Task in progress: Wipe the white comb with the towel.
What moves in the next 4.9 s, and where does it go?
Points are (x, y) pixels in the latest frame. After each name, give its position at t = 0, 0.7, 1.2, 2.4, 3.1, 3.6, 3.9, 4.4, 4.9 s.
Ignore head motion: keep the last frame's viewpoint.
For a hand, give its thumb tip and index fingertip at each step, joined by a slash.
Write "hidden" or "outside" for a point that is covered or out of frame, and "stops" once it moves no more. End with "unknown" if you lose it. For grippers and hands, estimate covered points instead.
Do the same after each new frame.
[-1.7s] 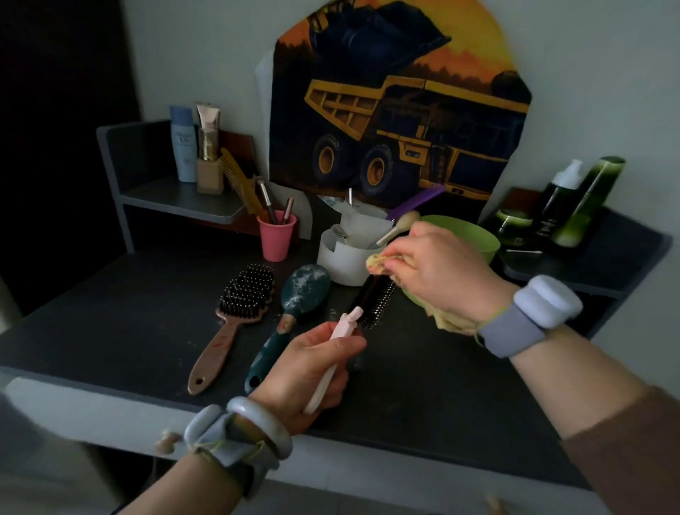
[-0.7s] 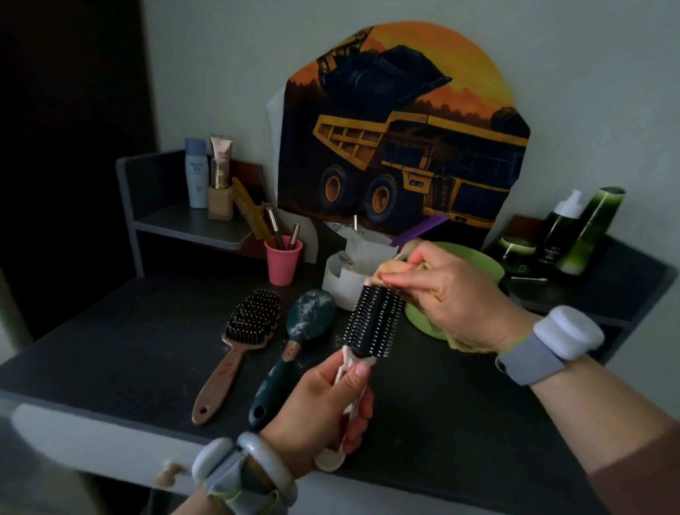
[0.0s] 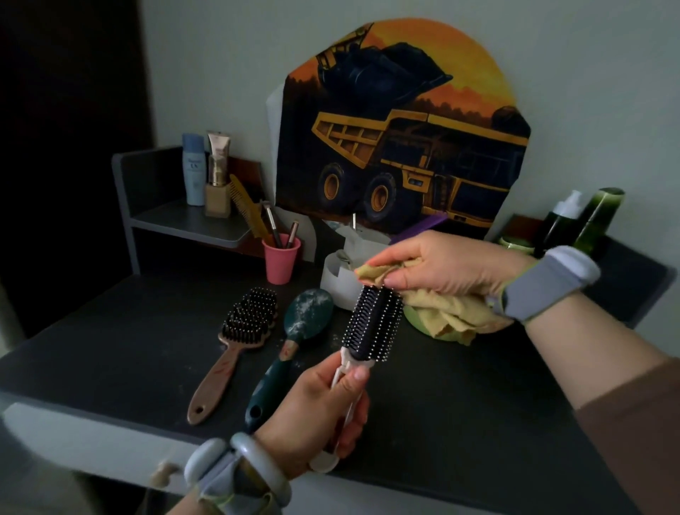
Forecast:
white folding hairbrush with black bristles: (357, 364) (361, 368) (356, 361) (319, 351) (311, 352) (319, 355) (315, 338) (313, 347) (319, 314)
yellow towel: (441, 309) (437, 313) (429, 314) (373, 374) (377, 412) (386, 448) (375, 422) (409, 512) (359, 446)
left hand: (368, 368)/(371, 376) (374, 373)/(380, 382) (369, 368)/(375, 368) (305, 323)/(344, 369) (293, 341)/(319, 363) (307, 348)/(327, 350) (311, 339)/(332, 351) (313, 345)/(317, 354) (332, 314)/(342, 316)
right hand: (381, 285)/(358, 270) (378, 287)/(371, 280) (384, 274)/(374, 266) (341, 313)/(326, 320) (323, 340)/(329, 359) (313, 380)/(331, 384) (317, 350)/(332, 363) (308, 448)/(333, 443) (323, 358)/(323, 358)

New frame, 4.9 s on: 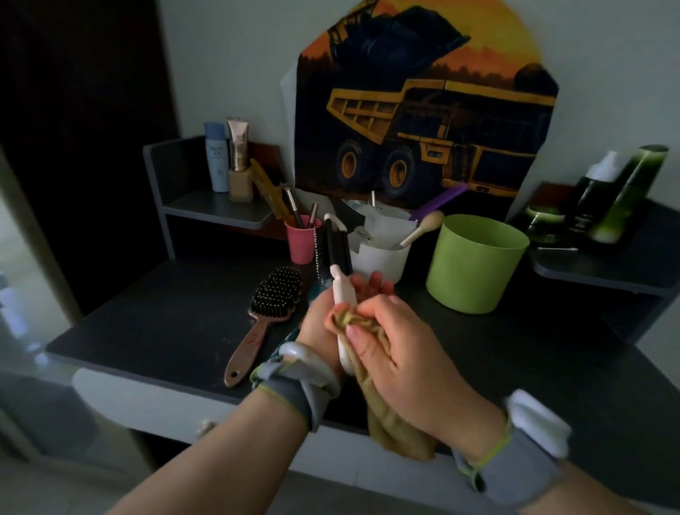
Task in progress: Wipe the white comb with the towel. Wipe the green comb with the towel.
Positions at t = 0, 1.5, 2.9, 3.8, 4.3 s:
white folding hairbrush with black bristles: (341, 285) (354, 280) (387, 166) (403, 203) (403, 203)
dark green oval hairbrush: (317, 291) (317, 291) (317, 291) (317, 291) (308, 322)
yellow towel: (385, 409) (490, 391) (486, 370) (486, 370) (468, 363)
left hand: (354, 286)/(364, 286) (335, 279)/(354, 296) (342, 260)/(343, 285) (314, 302)/(307, 311) (318, 322)/(306, 310)
right hand: (345, 323)/(346, 324) (429, 318)/(424, 307) (412, 157)/(425, 157) (414, 247)/(420, 237) (437, 356)/(435, 331)

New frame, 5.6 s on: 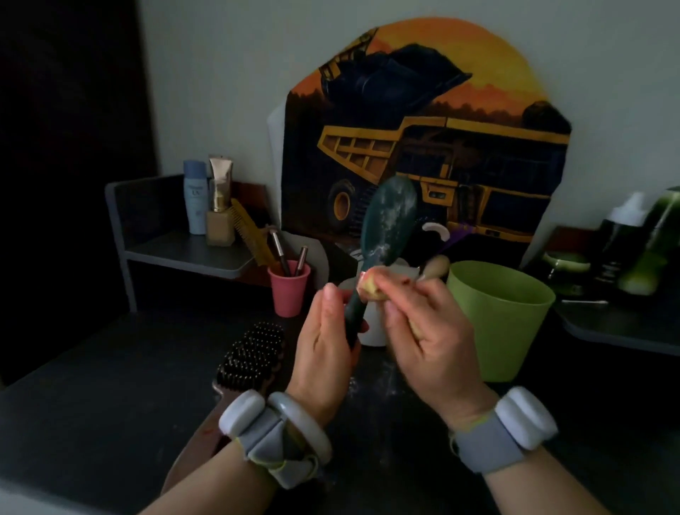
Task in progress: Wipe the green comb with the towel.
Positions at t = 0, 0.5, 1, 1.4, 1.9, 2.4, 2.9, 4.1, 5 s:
dark green oval hairbrush: (369, 271) (375, 295) (373, 297) (371, 295) (351, 296) (368, 297) (373, 294) (364, 301) (379, 288)
yellow towel: (371, 287) (373, 296) (406, 319) (386, 333) (385, 347) (412, 336) (413, 330) (385, 348) (408, 335)
left hand: (334, 286)/(366, 299) (330, 305)/(371, 319) (326, 302)/(373, 322) (332, 303)/(366, 314) (312, 291)/(364, 315) (323, 293)/(364, 315) (346, 306)/(361, 320) (331, 295)/(372, 307) (355, 307)/(367, 295)
right hand: (390, 298)/(384, 265) (383, 301)/(381, 280) (384, 302)/(380, 280) (366, 313)/(358, 294) (362, 326)/(352, 304) (389, 304)/(384, 281) (388, 307)/(381, 280) (362, 328)/(347, 304) (382, 309)/(376, 280)

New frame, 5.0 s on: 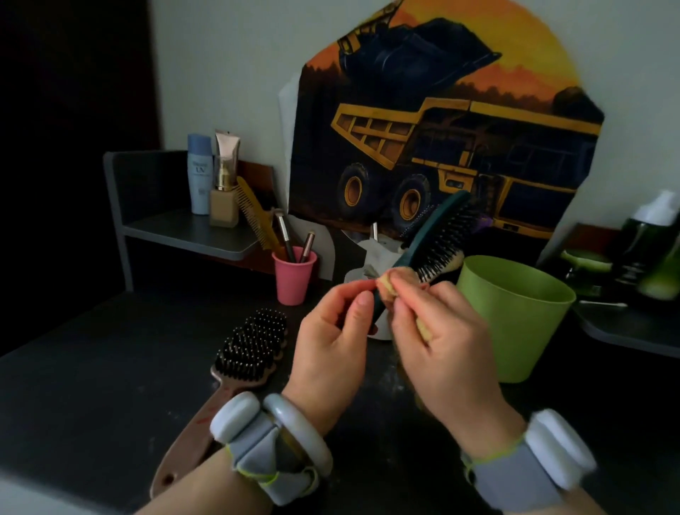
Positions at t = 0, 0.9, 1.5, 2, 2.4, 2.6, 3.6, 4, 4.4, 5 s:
dark green oval hairbrush: (402, 271) (397, 272) (316, 264) (385, 273) (349, 271) (337, 268) (334, 276) (348, 283) (355, 292) (325, 280)
yellow towel: (421, 327) (418, 352) (382, 387) (407, 369) (371, 402) (374, 406) (373, 415) (405, 401) (385, 404) (396, 434)
left hand: (370, 293)/(382, 281) (353, 286)/(363, 286) (296, 267)/(342, 265) (363, 297)/(387, 299) (346, 282)/(361, 301) (325, 264)/(350, 298) (332, 274)/(352, 296) (344, 273)/(368, 295) (352, 285)/(379, 297) (325, 272)/(357, 272)
right hand: (398, 296)/(392, 266) (406, 287)/(401, 257) (339, 361)/(313, 349) (394, 296)/(387, 265) (332, 355)/(311, 329) (334, 367)/(309, 350) (331, 362)/(309, 348) (367, 331)/(346, 312) (350, 331)/(332, 309) (340, 371)/(315, 359)

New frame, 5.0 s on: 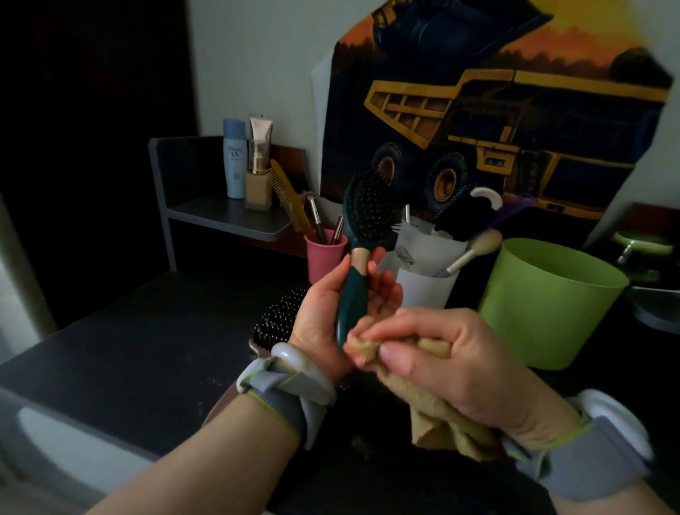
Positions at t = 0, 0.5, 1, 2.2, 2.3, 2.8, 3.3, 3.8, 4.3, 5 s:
dark green oval hairbrush: (359, 260) (363, 261) (409, 279) (466, 249) (469, 251) (451, 328) (436, 312) (418, 295) (448, 259) (441, 324)
yellow towel: (433, 409) (425, 415) (465, 318) (448, 303) (425, 276) (533, 290) (561, 296) (451, 309) (447, 307) (548, 320)
left hand: (359, 252)/(391, 252) (364, 254)/(397, 254) (421, 287)/(421, 278) (440, 316)/(447, 304) (442, 315)/(453, 303) (453, 344)/(463, 308) (439, 326)/(441, 290) (428, 305)/(432, 278) (434, 316)/(441, 299) (453, 340)/(450, 303)
right hand: (376, 346)/(352, 334) (361, 366)/(339, 354) (446, 266)/(440, 243) (429, 281)/(422, 258) (428, 278)/(423, 258) (530, 239)/(537, 224) (590, 228)/(593, 213) (430, 288)/(420, 269) (426, 291)/(417, 270) (570, 237)/(568, 228)

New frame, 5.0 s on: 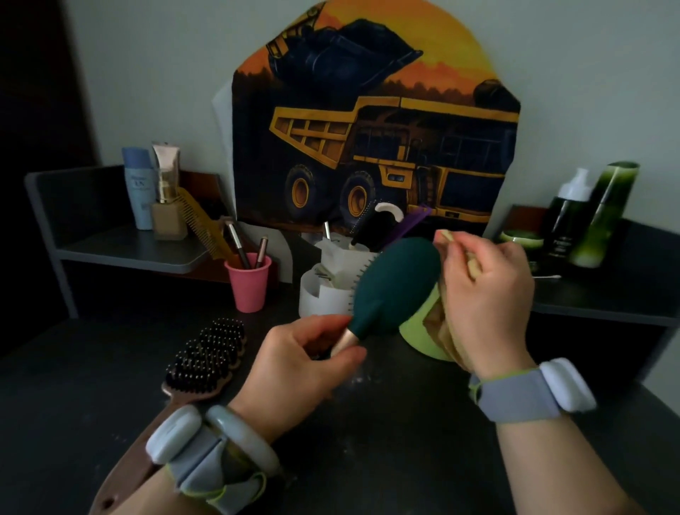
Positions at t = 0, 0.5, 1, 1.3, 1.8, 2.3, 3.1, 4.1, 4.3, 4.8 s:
dark green oval hairbrush: (351, 337) (342, 322) (320, 294) (326, 298) (334, 326) (343, 332) (346, 337) (312, 310) (307, 311) (323, 293)
yellow towel: (446, 319) (417, 309) (373, 318) (408, 302) (418, 281) (453, 314) (415, 319) (354, 357) (345, 364) (358, 333)
left hand: (363, 351)/(357, 315) (352, 336)/(345, 304) (323, 305)/(324, 293) (326, 308)/(337, 308) (346, 335)/(352, 329) (353, 346)/(353, 318) (344, 322)/(354, 369) (286, 278)/(330, 332) (279, 276)/(345, 323) (339, 308)/(353, 310)
right hand: (452, 243)/(453, 234) (417, 250)/(417, 227) (342, 291)/(337, 270) (397, 256)/(398, 237) (399, 255)/(404, 254) (457, 235)/(452, 230) (423, 247)/(405, 233) (335, 298)/(326, 277) (326, 307)/(317, 283) (328, 309)/(315, 286)

